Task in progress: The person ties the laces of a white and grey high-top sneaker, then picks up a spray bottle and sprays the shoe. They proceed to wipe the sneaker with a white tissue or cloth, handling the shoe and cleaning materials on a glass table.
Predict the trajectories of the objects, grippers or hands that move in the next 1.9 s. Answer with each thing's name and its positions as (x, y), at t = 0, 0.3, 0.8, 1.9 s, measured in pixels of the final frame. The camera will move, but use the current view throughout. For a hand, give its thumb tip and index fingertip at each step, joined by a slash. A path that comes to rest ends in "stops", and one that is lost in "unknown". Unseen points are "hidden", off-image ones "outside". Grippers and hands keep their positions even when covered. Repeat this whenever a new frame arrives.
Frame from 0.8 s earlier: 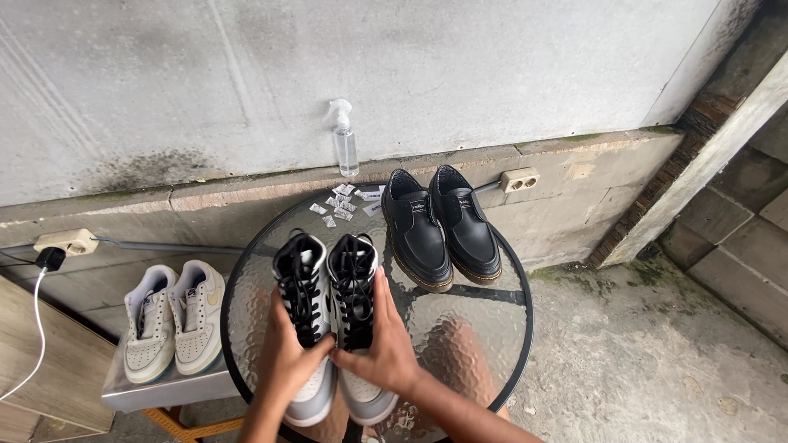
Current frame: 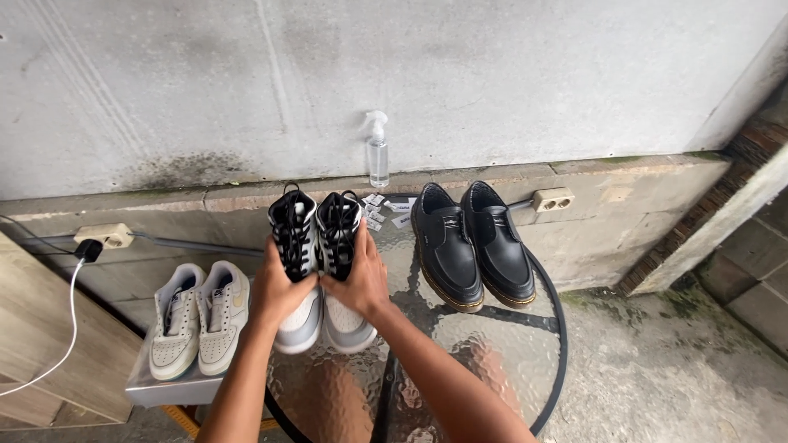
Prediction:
left hand: (317, 276)/(279, 235) (320, 270)/(282, 234) (316, 274)/(280, 237) (478, 245)/(418, 224)
right hand: (322, 282)/(365, 217) (323, 270)/(362, 214) (321, 259)/(362, 209) (475, 249)/(510, 216)

